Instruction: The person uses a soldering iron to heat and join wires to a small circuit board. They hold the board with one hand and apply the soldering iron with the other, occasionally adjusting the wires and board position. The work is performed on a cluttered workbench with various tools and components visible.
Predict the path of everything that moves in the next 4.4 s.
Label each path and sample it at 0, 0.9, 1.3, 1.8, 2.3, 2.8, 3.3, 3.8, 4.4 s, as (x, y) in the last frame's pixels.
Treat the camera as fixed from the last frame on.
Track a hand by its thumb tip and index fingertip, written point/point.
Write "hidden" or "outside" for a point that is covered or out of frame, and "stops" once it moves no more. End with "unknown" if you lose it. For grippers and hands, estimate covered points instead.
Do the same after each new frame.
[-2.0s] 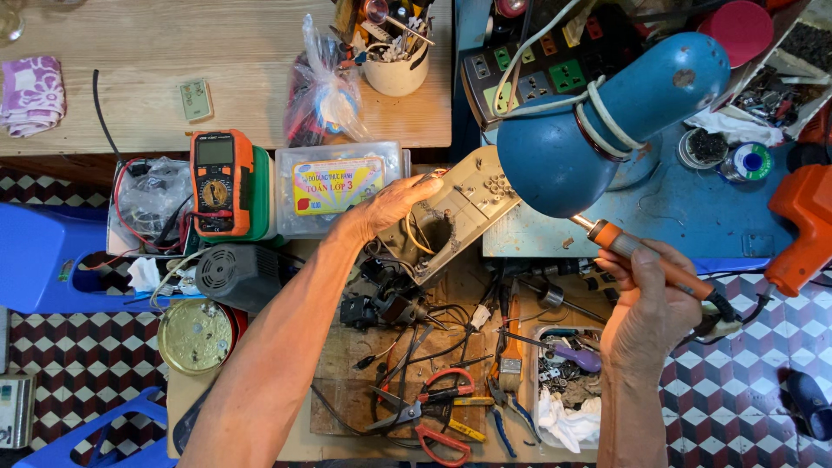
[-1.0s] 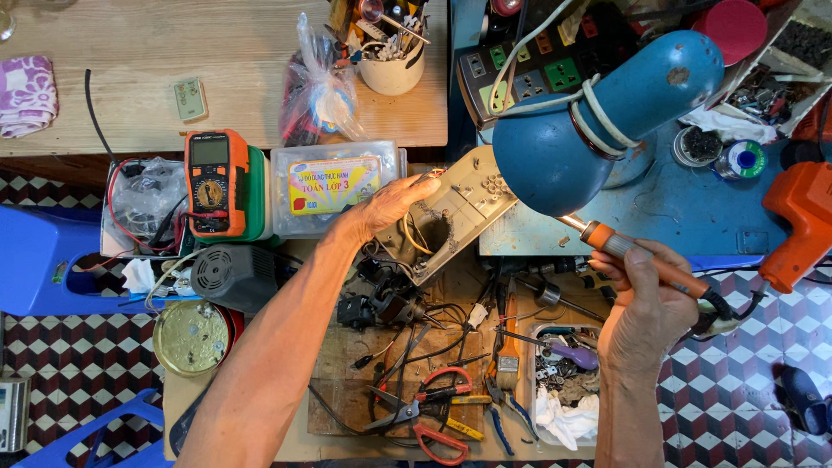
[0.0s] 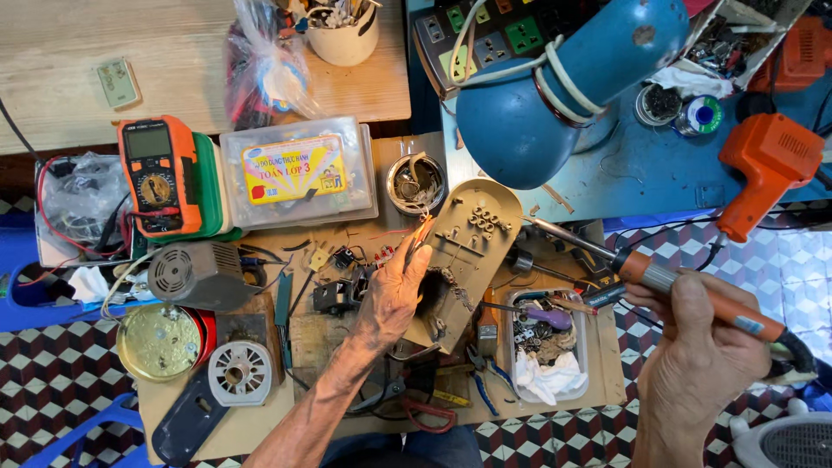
orange and grey soldering iron: (650, 276) (636, 255) (646, 242) (662, 249) (613, 266) (638, 244) (645, 217) (643, 225) (649, 194)
beige plastic housing with wires: (463, 264) (455, 264) (456, 264) (455, 259) (456, 231) (440, 215) (417, 210) (434, 217) (441, 205)
left hand: (423, 251)/(426, 226) (422, 252)/(429, 224) (421, 258)/(425, 227) (419, 253)/(426, 225) (427, 208)/(426, 188) (424, 172)/(426, 164) (394, 177)/(400, 168) (416, 179)/(422, 171) (423, 174)/(432, 165)
right hand: (684, 282)/(679, 278) (671, 250)/(659, 248) (681, 229)/(672, 229) (701, 244)/(691, 243) (653, 270)/(644, 270) (676, 240)/(660, 239) (684, 203)/(667, 203) (677, 218)/(668, 213) (690, 179)/(681, 181)

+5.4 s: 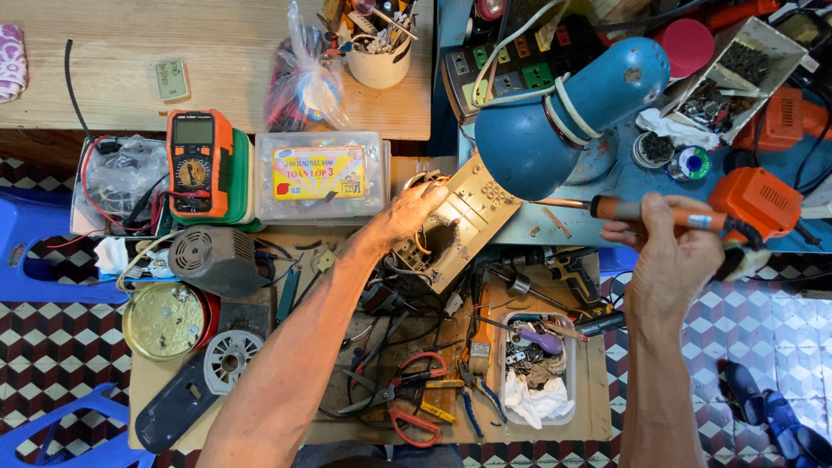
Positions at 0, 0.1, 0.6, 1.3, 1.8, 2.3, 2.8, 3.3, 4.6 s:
orange and grey soldering iron: (628, 211) (633, 225) (618, 284) (604, 266) (606, 262) (607, 257) (607, 257) (610, 257) (633, 225)
beige plastic housing with wires: (462, 224) (464, 224) (483, 244) (486, 244) (487, 246) (486, 245) (485, 246) (486, 246) (452, 209)
left hand: (443, 191)/(451, 184) (446, 191)/(453, 188) (465, 213)/(463, 200) (469, 218)/(467, 199) (469, 220)/(468, 202) (470, 218)/(468, 200) (468, 222)/(467, 204) (467, 222)/(466, 204) (436, 179)/(443, 180)
right hand: (653, 196)/(654, 198) (667, 214)/(664, 214) (627, 296)/(640, 287) (620, 266)/(621, 270) (624, 261)/(622, 265) (624, 255)/(624, 259) (627, 255)/(624, 258) (630, 253)/(627, 258) (651, 222)/(661, 218)

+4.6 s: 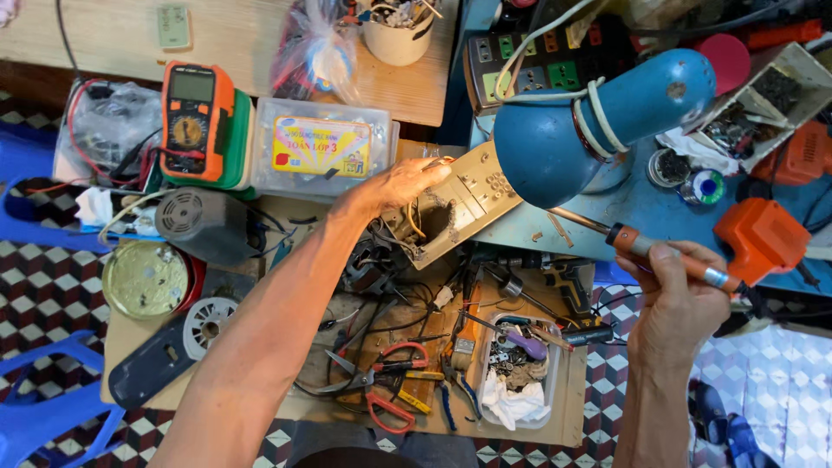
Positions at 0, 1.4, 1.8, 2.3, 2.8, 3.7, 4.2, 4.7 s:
orange and grey soldering iron: (642, 247) (628, 247) (627, 244) (633, 242) (660, 232) (635, 230) (640, 240) (655, 274)
beige plastic housing with wires: (455, 204) (478, 217) (476, 215) (477, 215) (470, 208) (467, 207) (468, 206) (480, 220)
left hand: (443, 171)/(449, 173) (463, 281)/(428, 194) (465, 280)/(428, 194) (464, 281)/(429, 194) (442, 271)/(421, 183) (438, 269)/(422, 180) (437, 270)/(422, 181) (460, 285)/(428, 197)
right hand: (662, 247)/(673, 244) (641, 243)/(643, 243) (639, 238)/(641, 239) (649, 237)/(649, 239) (676, 232)/(682, 227) (644, 227)/(649, 220) (656, 235)/(659, 230) (678, 287)/(681, 276)

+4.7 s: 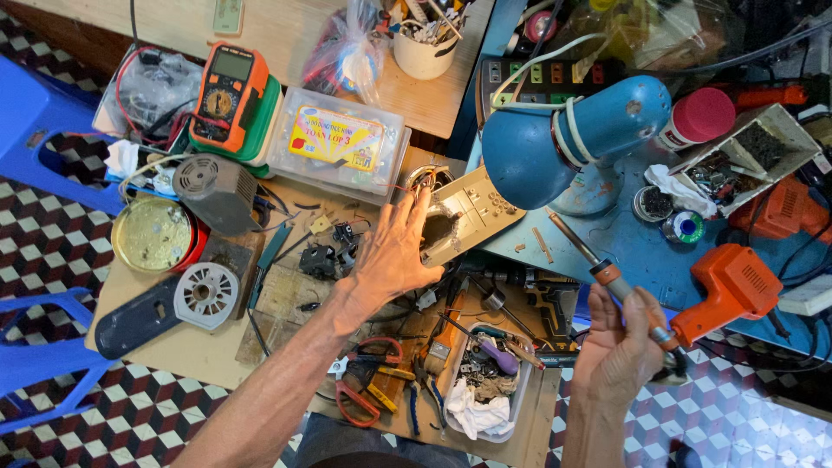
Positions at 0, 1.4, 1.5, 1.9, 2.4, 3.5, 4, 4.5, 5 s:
orange and grey soldering iron: (616, 285) (514, 282) (513, 282) (512, 280) (515, 281) (516, 281) (536, 284) (533, 276) (541, 285)
right hand: (634, 297)/(640, 290) (508, 297)/(525, 291) (507, 294)/(523, 289) (505, 293)/(520, 288) (507, 293)/(523, 288) (508, 294)/(526, 287) (546, 295)/(543, 296) (543, 285)/(539, 287) (550, 299)/(548, 301)

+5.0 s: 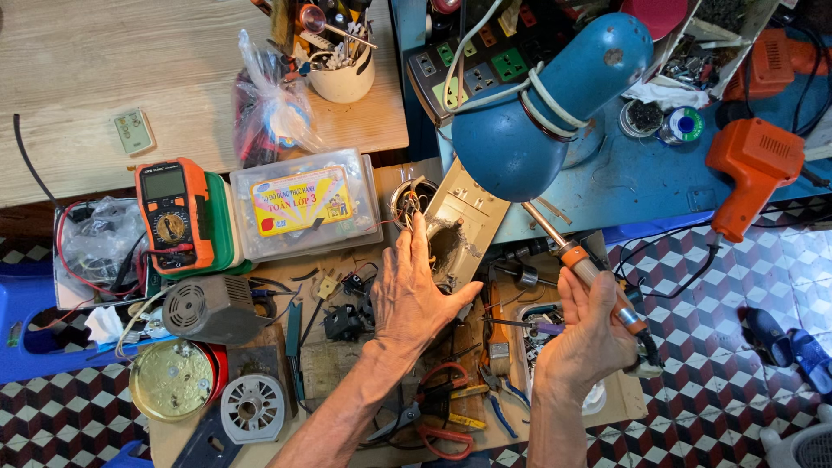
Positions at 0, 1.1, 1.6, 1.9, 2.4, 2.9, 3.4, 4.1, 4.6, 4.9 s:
orange and grey soldering iron: (584, 266) (650, 258) (652, 258) (649, 253) (621, 244) (625, 235) (602, 217) (590, 194) (577, 181) (578, 189)
beige plastic housing with wires: (460, 225) (464, 226) (457, 230) (462, 237) (463, 233) (479, 240) (479, 240) (473, 238) stops
left hand: (478, 290)/(414, 212) (469, 290)/(412, 209) (446, 305)/(391, 216) (458, 313)/(402, 227) (468, 303)/(408, 220) (493, 312)/(428, 243) (495, 316)/(429, 244) stops
right hand: (602, 279)/(596, 277) (677, 261)/(669, 258) (685, 254)/(672, 254) (684, 250)/(670, 248) (645, 243)/(636, 239) (627, 247)/(642, 229) (601, 223)/(612, 210) (591, 195)/(603, 184) (576, 177)/(582, 167) (577, 188)/(588, 177)

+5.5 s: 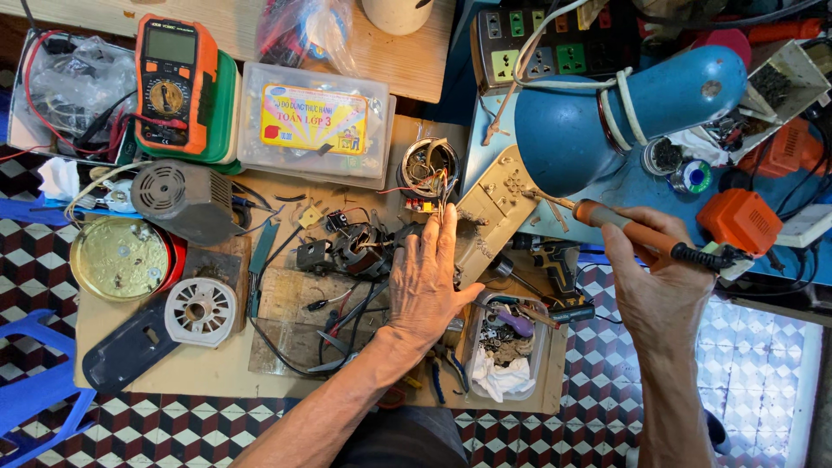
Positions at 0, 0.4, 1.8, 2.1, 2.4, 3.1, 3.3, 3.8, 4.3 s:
orange and grey soldering iron: (612, 222) (612, 225) (641, 231) (670, 229) (656, 209) (657, 189) (655, 186) (655, 189) (669, 187)
left hand: (479, 294)/(446, 207) (479, 293)/(446, 206) (484, 287)/(455, 203) (472, 272)/(443, 180) (473, 271)/(445, 182) (476, 271)/(449, 183) (473, 272)/(447, 184) (474, 272)/(448, 183) (468, 269)/(444, 178)
right hand: (612, 234)/(630, 217) (609, 237)/(629, 220) (649, 249)/(659, 227) (699, 221)/(691, 221) (680, 203)/(676, 202) (683, 175)/(670, 180) (681, 172)/(670, 177) (681, 177)/(674, 179) (695, 174)/(686, 174)

